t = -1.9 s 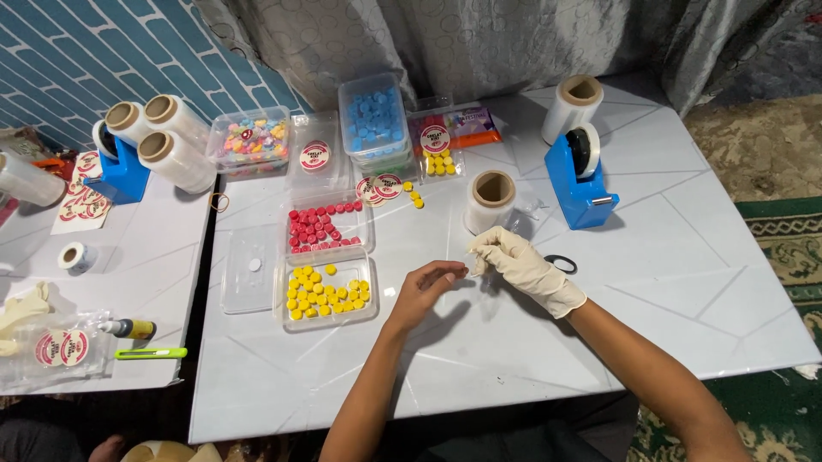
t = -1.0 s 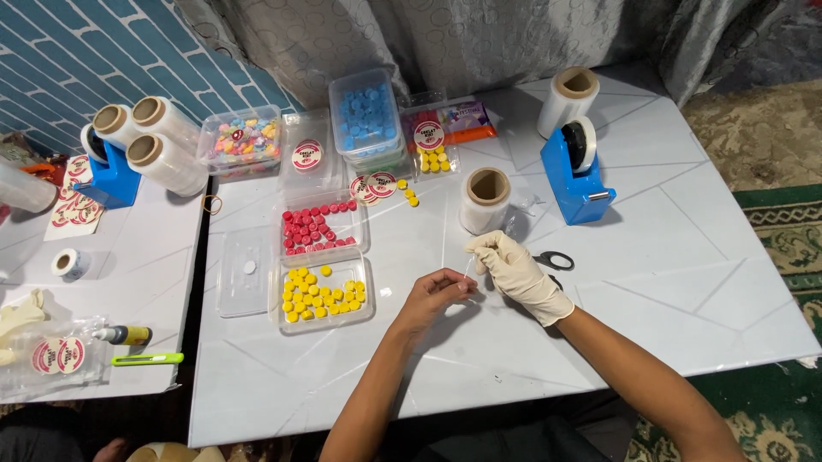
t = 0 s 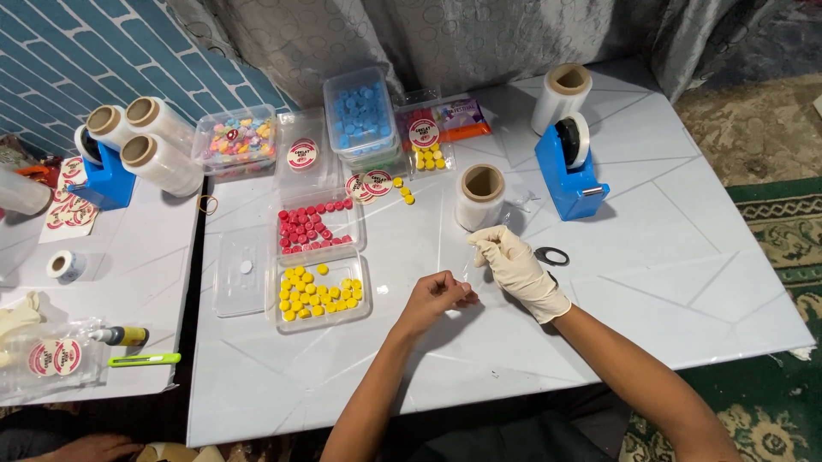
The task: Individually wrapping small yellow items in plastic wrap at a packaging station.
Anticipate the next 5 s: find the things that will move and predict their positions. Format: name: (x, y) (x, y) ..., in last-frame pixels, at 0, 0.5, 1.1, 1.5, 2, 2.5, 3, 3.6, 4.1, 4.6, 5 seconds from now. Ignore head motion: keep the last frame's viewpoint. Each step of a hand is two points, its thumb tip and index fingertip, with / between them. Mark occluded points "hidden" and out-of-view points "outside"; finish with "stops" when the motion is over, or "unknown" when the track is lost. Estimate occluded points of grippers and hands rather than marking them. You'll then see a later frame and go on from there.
small piece of clear plastic wrap: (467, 269) (471, 264) (462, 268) (462, 268) (454, 273) (455, 286) stops
left hand: (471, 289)/(461, 299) (456, 271)/(467, 280) (451, 270)/(456, 269) (440, 271)/(447, 264) (435, 269)/(441, 261) (452, 273)/(453, 272) (439, 268)/(444, 266) (444, 268)/(449, 270) (434, 261)/(438, 258) (440, 267)/(444, 267) (445, 271)/(447, 269)
right hand: (479, 239)/(472, 237) (478, 242)/(471, 239) (469, 250)/(462, 246) (477, 250)/(462, 244) (462, 268)/(460, 274) (462, 290)/(463, 296) (463, 292)/(463, 298) (464, 286)/(465, 291) (465, 273)/(464, 277) (461, 273)/(455, 265) (464, 268)/(457, 255)

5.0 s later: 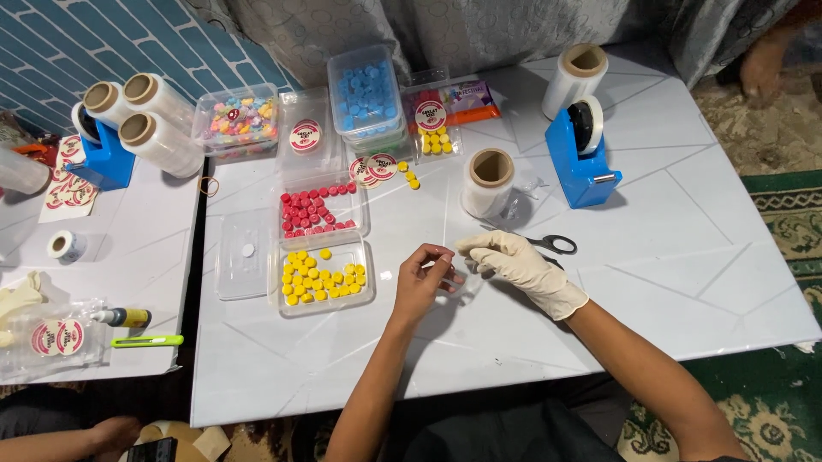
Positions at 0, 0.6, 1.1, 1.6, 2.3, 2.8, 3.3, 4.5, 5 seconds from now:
left hand: (449, 257)/(452, 256) (450, 256)/(454, 256) (445, 255)/(449, 256) (446, 254)/(451, 256) (448, 257)/(452, 258) (446, 255)/(454, 258) (446, 254)/(452, 257) (318, 257)/(305, 250) (329, 256)/(318, 253)

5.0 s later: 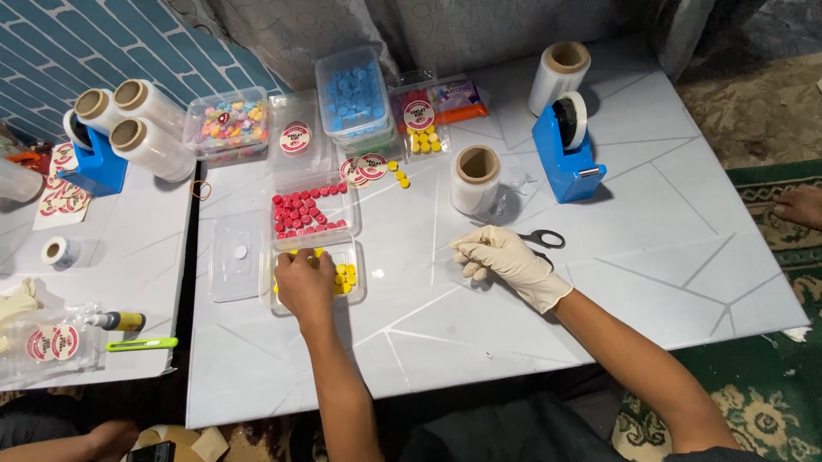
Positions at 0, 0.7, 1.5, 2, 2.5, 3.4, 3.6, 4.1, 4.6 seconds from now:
small round yellow item: (319, 252) (452, 256) (452, 255) (455, 259) (451, 260) (457, 252) stops
left hand: (321, 257)/(311, 255) (454, 263)/(447, 249) (455, 264)/(448, 252) (440, 250)/(445, 250) (435, 250)/(439, 243) (457, 264)/(459, 257) (461, 268)/(464, 262) (461, 263)/(454, 246) (448, 259)/(448, 252)
right hand: (456, 248)/(454, 244) (455, 247)/(452, 244) (454, 256)/(454, 243) (453, 258)/(450, 238) (451, 262)/(447, 226) (455, 260)/(455, 219) stops

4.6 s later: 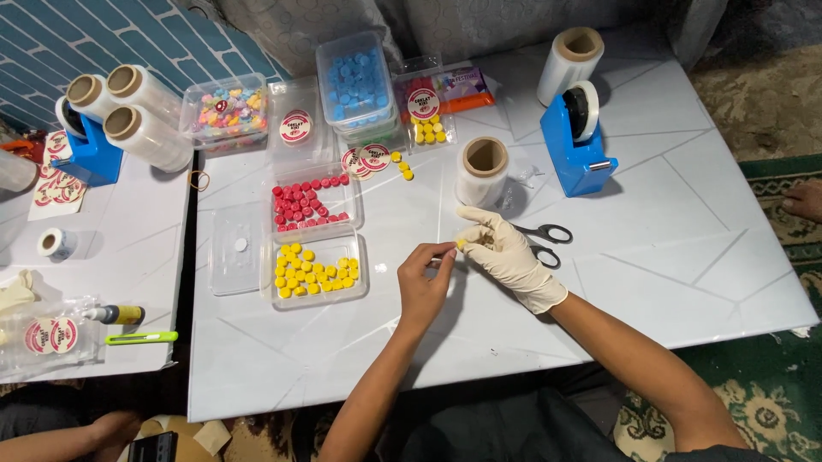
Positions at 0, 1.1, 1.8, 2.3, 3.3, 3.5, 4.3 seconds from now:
right hand: (460, 250)/(464, 209) (457, 249)/(463, 217) (461, 249)/(460, 219) (463, 240)/(467, 214) (456, 251)/(454, 224) (462, 244)/(462, 220) (464, 240)/(465, 221)

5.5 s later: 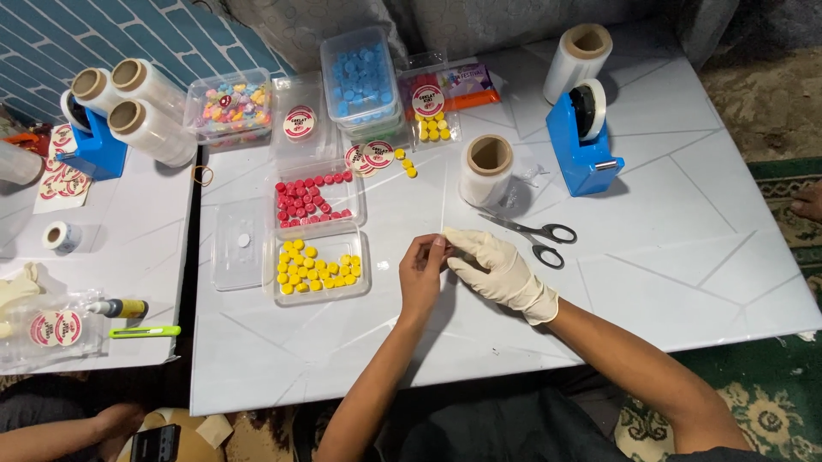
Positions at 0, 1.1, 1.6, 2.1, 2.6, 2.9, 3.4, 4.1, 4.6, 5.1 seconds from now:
small round yellow item: hidden (459, 253) (463, 238) (461, 241) (457, 247) (452, 245) (461, 249) (445, 248) (447, 247) (442, 238)
left hand: (441, 239)/(445, 238) (447, 249)/(449, 249) (465, 262)/(475, 241) (452, 247)/(454, 237) (449, 250)/(449, 247) (443, 247)/(447, 241) (456, 263)/(453, 264) (438, 255)/(442, 273) (441, 252)/(447, 271) (440, 244)/(450, 244)
right hand: (448, 261)/(444, 231) (454, 260)/(444, 241) (460, 252)/(456, 230) (459, 247)/(457, 227) (455, 250)/(452, 229) (464, 245)/(459, 234) (455, 254)/(451, 238) (457, 266)/(454, 227) (457, 268)/(447, 230) (451, 275)/(443, 228)

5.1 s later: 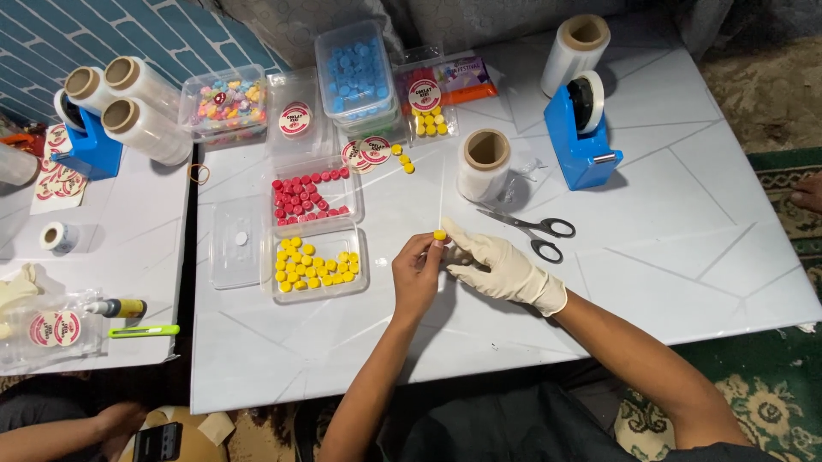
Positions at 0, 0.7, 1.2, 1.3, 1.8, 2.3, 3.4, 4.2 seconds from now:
small piece of clear plastic wrap: (439, 237) (444, 239) (447, 240) (454, 245) (448, 255) (455, 252) (459, 255) (457, 260)
small round yellow item: (439, 235) (444, 237) (447, 239) (454, 243) (450, 255) hidden hidden (460, 260)
left hand: (437, 241)/(448, 240) (444, 245)/(454, 241) (443, 244)/(450, 244) (450, 251)/(453, 251) (450, 256)/(452, 271) (451, 258)/(453, 271) (458, 261)/(458, 267) (454, 260)/(454, 274)
right hand: (449, 271)/(440, 224) (450, 274)/(446, 221) (458, 245)/(447, 221) (457, 240)/(447, 225) (455, 262)/(448, 247) (450, 256)/(447, 239) (453, 245)/(447, 236) (457, 262)/(447, 248)

